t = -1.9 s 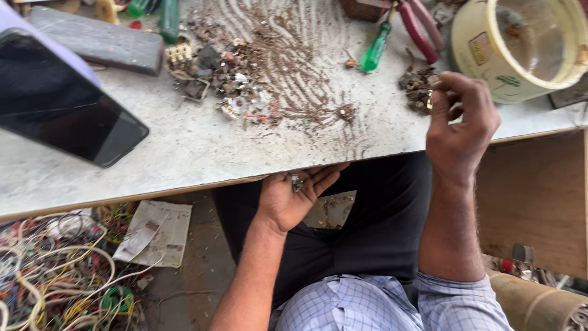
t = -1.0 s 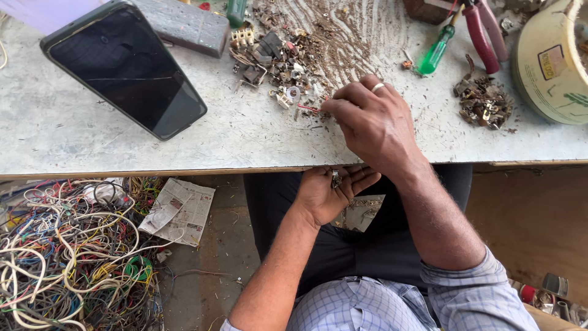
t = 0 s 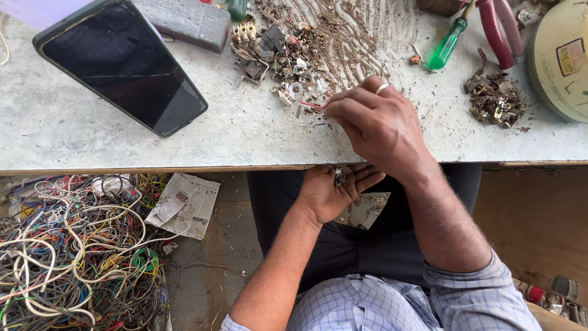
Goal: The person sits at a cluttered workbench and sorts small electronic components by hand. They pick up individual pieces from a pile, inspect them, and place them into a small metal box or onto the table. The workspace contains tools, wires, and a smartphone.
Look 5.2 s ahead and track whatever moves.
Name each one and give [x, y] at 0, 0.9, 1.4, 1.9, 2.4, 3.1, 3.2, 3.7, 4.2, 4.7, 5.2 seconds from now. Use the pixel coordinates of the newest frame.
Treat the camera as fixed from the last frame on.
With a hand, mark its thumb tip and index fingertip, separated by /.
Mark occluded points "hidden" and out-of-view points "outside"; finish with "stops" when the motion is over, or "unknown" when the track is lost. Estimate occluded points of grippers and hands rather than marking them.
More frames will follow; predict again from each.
right hand: [327, 117]/[328, 111] [431, 112]/[433, 109] [517, 108]/[519, 106] [447, 109]/[454, 101] [372, 114]/[370, 104] [376, 132]/[377, 125] [377, 133]/[376, 126] [379, 134]/[380, 126] [373, 140]/[378, 135] [351, 122]/[348, 107] [401, 112]/[396, 109]

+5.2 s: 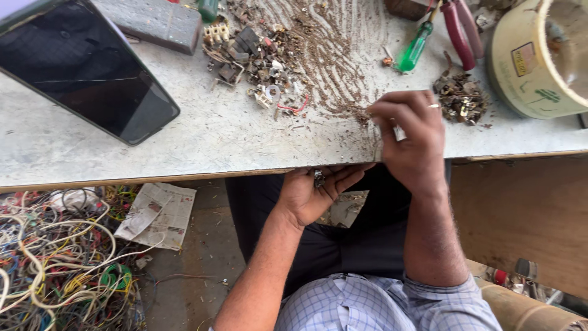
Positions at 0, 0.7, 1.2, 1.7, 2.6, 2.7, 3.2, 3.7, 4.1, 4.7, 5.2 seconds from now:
short red wire: [297, 109] [297, 109] [297, 109] [311, 118] [317, 81] [316, 81] [326, 87] stops
left hand: [315, 143]/[349, 147] [316, 142]/[350, 147] [313, 142]/[345, 143] [310, 142]/[339, 143] [314, 149]/[337, 146] [313, 147]/[336, 147] [317, 153]/[338, 146] [307, 143]/[335, 146] [303, 140]/[337, 141] [308, 147]/[329, 141] [310, 142]/[344, 143]
right hand: [376, 113]/[371, 110] [363, 107]/[361, 105] [356, 110]/[347, 103] [314, 116]/[315, 112] [298, 115]/[302, 106] [300, 112]/[303, 107] [305, 124]/[306, 113] [323, 152]/[319, 146] [338, 139]/[333, 131] [278, 118]/[255, 116] [331, 119]/[317, 117]

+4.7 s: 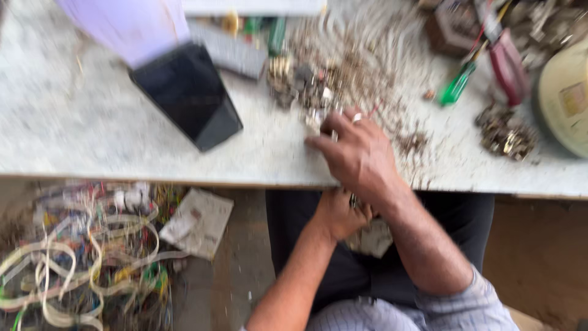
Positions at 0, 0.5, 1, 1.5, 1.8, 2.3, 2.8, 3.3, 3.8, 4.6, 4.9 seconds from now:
bunch of small metal parts: [354, 202] [358, 200] [359, 200] [357, 200] [359, 199] [354, 203] [356, 205] [371, 208] [363, 200] stops
left hand: [346, 169]/[367, 165] [351, 165]/[383, 168] [355, 167]/[386, 173] [353, 166]/[389, 173] [355, 166]/[385, 171] [348, 171]/[374, 173] [354, 169]/[376, 168] [366, 171]/[392, 171] [358, 165]/[392, 172] [360, 166]/[392, 171] [360, 162]/[397, 170]
right hand: [328, 141]/[308, 138] [376, 145]/[363, 142] [363, 129]/[354, 121] [370, 123]/[362, 119] [345, 129]/[348, 124] [434, 173]/[443, 170] outside outside [418, 164]/[417, 157] [371, 133]/[378, 130] [386, 138]/[389, 130]

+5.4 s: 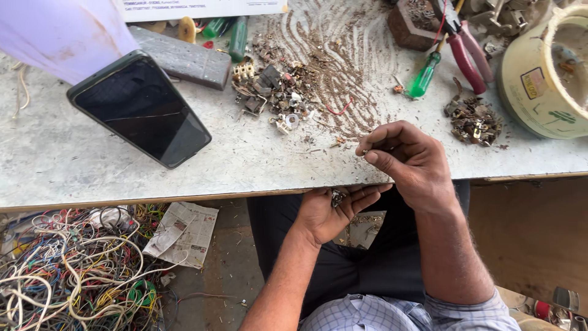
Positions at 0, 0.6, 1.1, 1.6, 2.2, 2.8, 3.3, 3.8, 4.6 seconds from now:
bunch of small metal parts: [337, 197] [345, 205] [341, 205] [346, 204] [341, 197] [337, 195] stops
short red wire: [339, 112] [339, 112] [339, 112] [339, 112] [339, 112] [339, 112] [339, 112] [339, 112] [358, 98]
left hand: [329, 161]/[367, 162] [340, 170]/[367, 171] [335, 175]/[363, 182] [343, 172]/[369, 168] [337, 162]/[372, 167] [335, 161]/[367, 164] [330, 160]/[366, 164] stops
right hand: [370, 156]/[372, 141] outside outside outside [351, 121]/[344, 111] [343, 126]/[334, 124] [325, 138]/[301, 139] [361, 146]/[353, 141] [386, 129]/[358, 136]

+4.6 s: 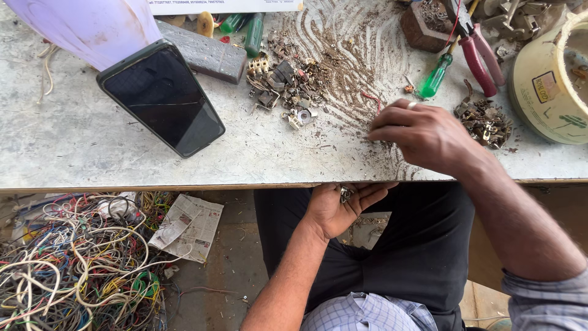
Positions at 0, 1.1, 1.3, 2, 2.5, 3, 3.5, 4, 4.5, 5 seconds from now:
short red wire: [372, 98] hidden hidden hidden [400, 118] stops
flat silver metal tab: hidden hidden hidden hidden hidden hidden [356, 143] [382, 175] [403, 203] [404, 209]
left hand: [340, 157]/[378, 162] [341, 159]/[378, 166] [342, 158]/[377, 165] [343, 159]/[374, 164] [338, 162]/[367, 167] [341, 160]/[378, 169] [342, 161]/[365, 168] [343, 166]/[367, 171] [343, 172]/[363, 175] [346, 174]/[369, 179]
right hand: [399, 129]/[371, 135] [379, 128]/[375, 125] [345, 103]/[338, 99] [334, 99]/[333, 95] [362, 181]/[365, 175] [319, 110]/[322, 100] [354, 143]/[363, 139] [386, 181]/[402, 171] [404, 203]/[420, 195] [403, 210]/[414, 204]

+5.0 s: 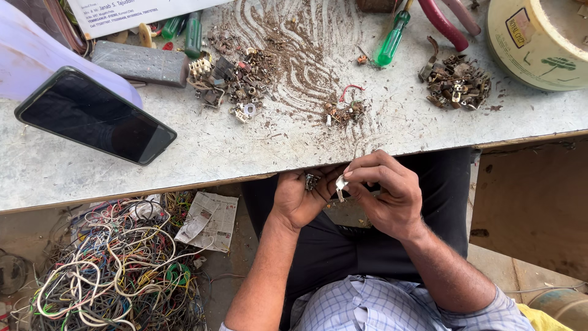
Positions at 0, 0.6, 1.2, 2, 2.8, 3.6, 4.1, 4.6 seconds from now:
bunch of small metal parts: [311, 180] [329, 185] [377, 207] [494, 183] hidden hidden hidden hidden
left hand: [304, 154]/[328, 155] [328, 159]/[363, 157] [367, 209]/[396, 174] [352, 227]/[371, 200] [339, 170]/[342, 165] [280, 176]/[315, 164] [274, 177]/[294, 171] [275, 183]/[292, 167]
right hand: [344, 185]/[348, 179] [376, 181]/[382, 176] [386, 176]/[360, 171] [532, 168]/[526, 151] [524, 145]/[510, 137] [353, 157]/[351, 140] [237, 127]/[206, 121] [266, 102]/[259, 88]

